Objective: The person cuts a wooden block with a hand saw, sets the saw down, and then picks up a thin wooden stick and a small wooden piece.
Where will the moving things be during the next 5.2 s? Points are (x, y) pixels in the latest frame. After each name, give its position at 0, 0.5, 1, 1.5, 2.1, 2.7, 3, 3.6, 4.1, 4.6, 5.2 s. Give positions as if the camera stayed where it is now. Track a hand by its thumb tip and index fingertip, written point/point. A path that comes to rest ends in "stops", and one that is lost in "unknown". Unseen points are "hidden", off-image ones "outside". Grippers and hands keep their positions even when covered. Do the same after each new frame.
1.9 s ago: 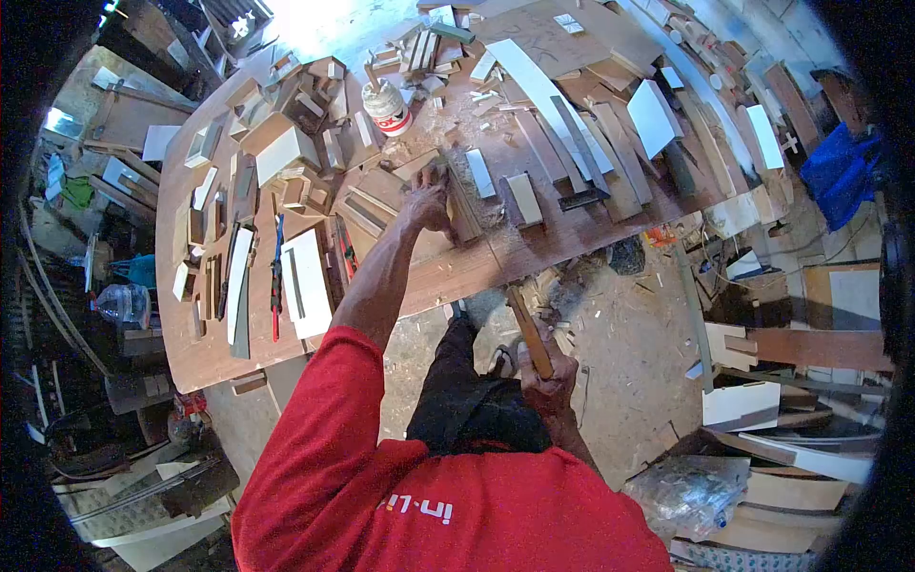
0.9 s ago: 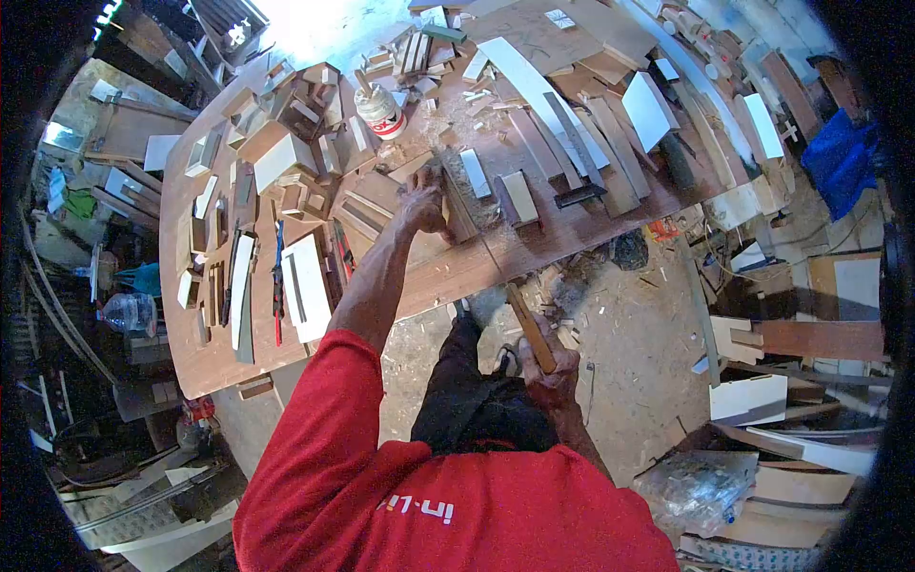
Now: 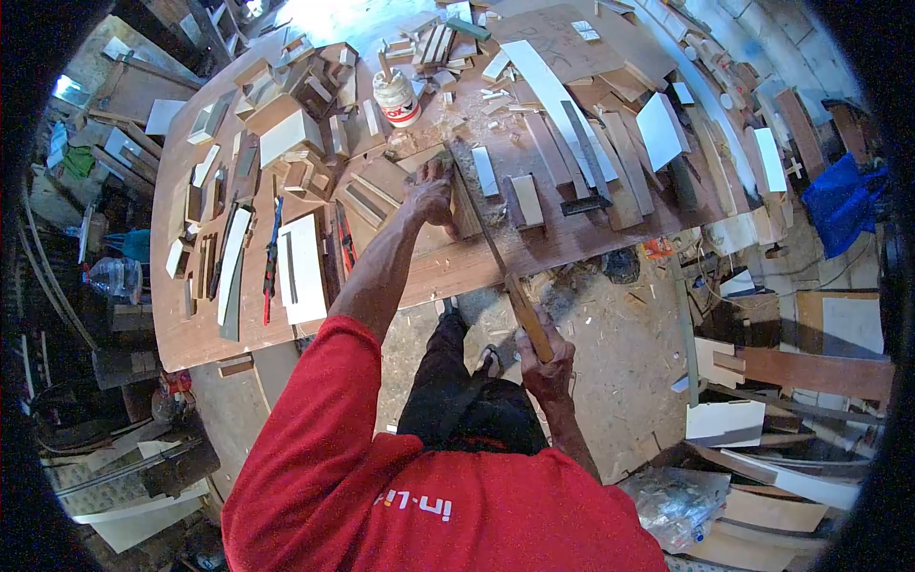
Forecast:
hand saw with wooden handle: (505, 269) (507, 271) (499, 248) (509, 274) (507, 272) (508, 272) (506, 269) (504, 263) (504, 260) (504, 257) (503, 266)
right hand: (524, 335)/(534, 306) (530, 339)/(539, 315) (522, 310)/(531, 287) (530, 346)/(539, 321) (527, 342)/(536, 317) (529, 340)/(538, 316) (526, 340)/(534, 317) (525, 332)/(535, 307) (525, 330)/(533, 307) (525, 324)/(534, 306) (525, 334)/(532, 312)

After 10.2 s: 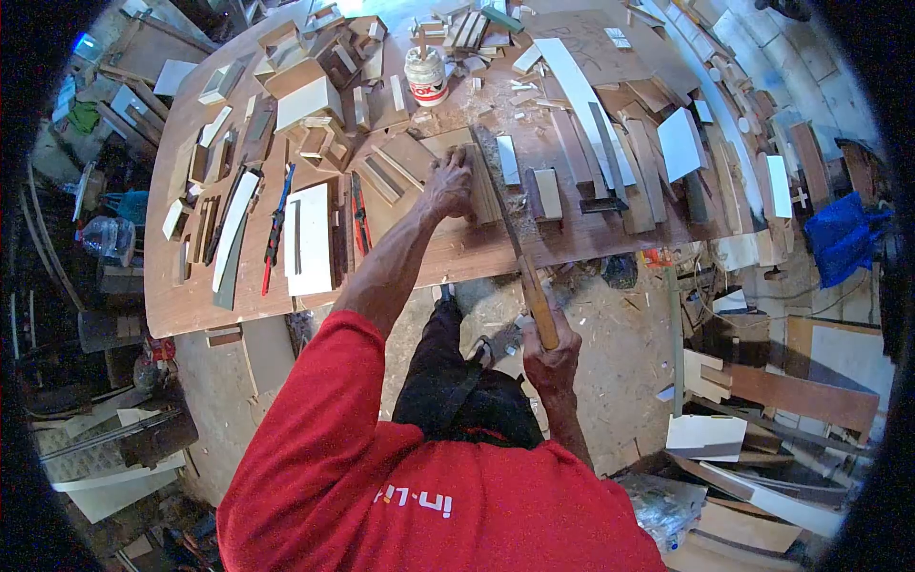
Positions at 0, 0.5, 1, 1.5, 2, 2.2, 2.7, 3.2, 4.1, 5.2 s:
hand saw with wooden handle: (518, 249) (523, 261) (516, 247) (524, 260) (517, 245) (526, 268) (524, 265) (520, 254) (518, 260) (527, 275)
left hand: (466, 216)/(469, 155) (470, 218)/(466, 162) (466, 214)/(464, 173) (467, 215)/(458, 193) (473, 213)/(465, 180) (470, 220)/(465, 169) (473, 223)/(465, 172) (475, 219)/(462, 179) (471, 222)/(468, 159) (471, 220)/(473, 161)
right hand: (533, 325)/(546, 295) (539, 335)/(549, 305) (540, 324)/(549, 291) (546, 333)/(553, 304) (539, 323)/(544, 296) (546, 344)/(552, 315) (543, 342)/(551, 312) (541, 327)/(546, 299) (535, 332)/(545, 303) (540, 358)/(550, 324)

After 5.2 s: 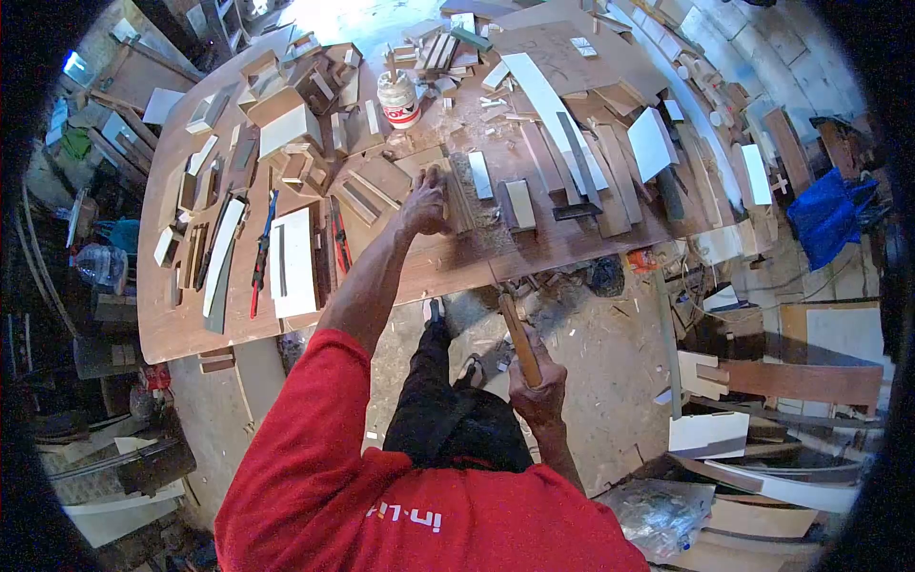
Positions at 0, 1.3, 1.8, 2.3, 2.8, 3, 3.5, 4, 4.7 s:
hand saw with wooden handle: (499, 282) (502, 287) (496, 271) (495, 274) (505, 295) (496, 283) (495, 276) (505, 300) (496, 281)
left hand: (447, 236)/(446, 178) (452, 237)/(438, 203) (449, 235)/(435, 207) (450, 236)/(433, 206) (451, 231)/(438, 197) (447, 238)/(434, 211) stops
right hand: (518, 362)/(526, 328) (529, 362)/(535, 332) (522, 352)/(527, 325) (525, 346)/(529, 319) (526, 362)/(529, 337) (523, 358)/(529, 331) (525, 361)/(530, 333) (532, 374)/(534, 359) (525, 363)/(529, 339)

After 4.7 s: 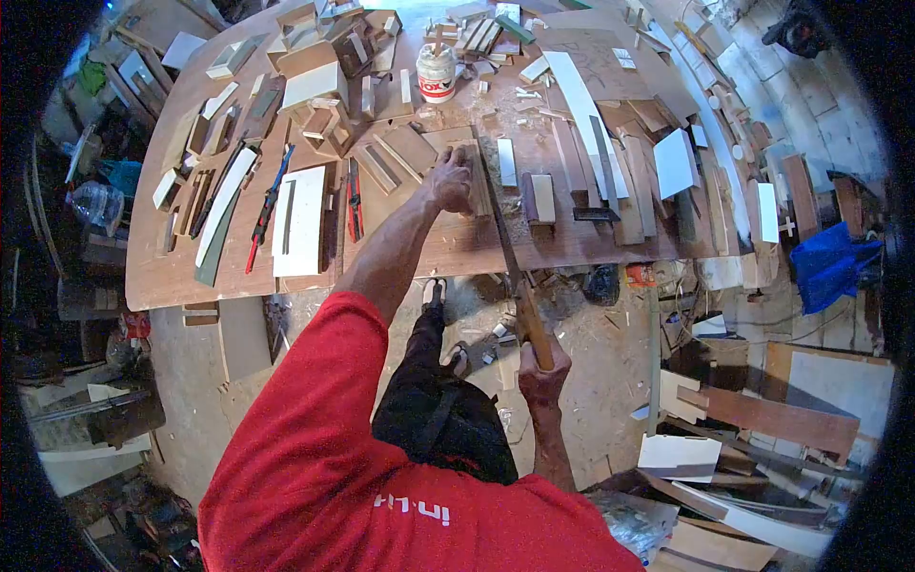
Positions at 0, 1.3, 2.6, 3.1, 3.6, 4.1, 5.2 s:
hand saw with wooden handle: (513, 269) (519, 294) (522, 294) (520, 303) (514, 285) stops
right hand: (532, 355)/(538, 332) (535, 380)/(543, 356) (535, 378)/(545, 352) (534, 385)/(543, 362) (528, 371)/(536, 346) stops

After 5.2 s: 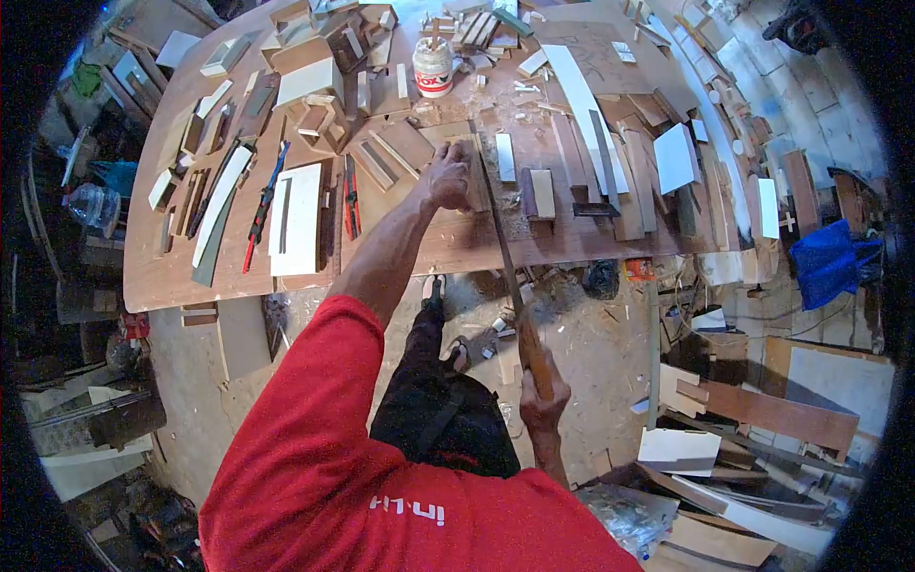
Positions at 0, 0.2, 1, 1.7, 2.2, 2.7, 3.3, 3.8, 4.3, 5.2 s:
hand saw with wooden handle: (515, 287) (515, 280) (516, 296) (517, 303) (515, 296) (518, 308) (514, 292) (520, 308) (512, 284) (521, 316)
left hand: (470, 215)/(463, 168) (468, 219)/(464, 171) (463, 212)/(457, 181) (467, 215)/(461, 172) (466, 222)/(460, 175) (469, 217)/(453, 185) (463, 216)/(462, 178) (463, 218)/(458, 175) (464, 218)/(455, 182) (468, 212)/(453, 184)
right hand: (529, 375)/(541, 348) (534, 368)/(544, 341) (531, 388)/(543, 361) (530, 391)/(541, 363) (532, 380)/(539, 357) (527, 398)/(535, 374) (528, 378)/(536, 353) (533, 393)/(542, 367) (525, 371)/(533, 348) (536, 405)/(545, 379)

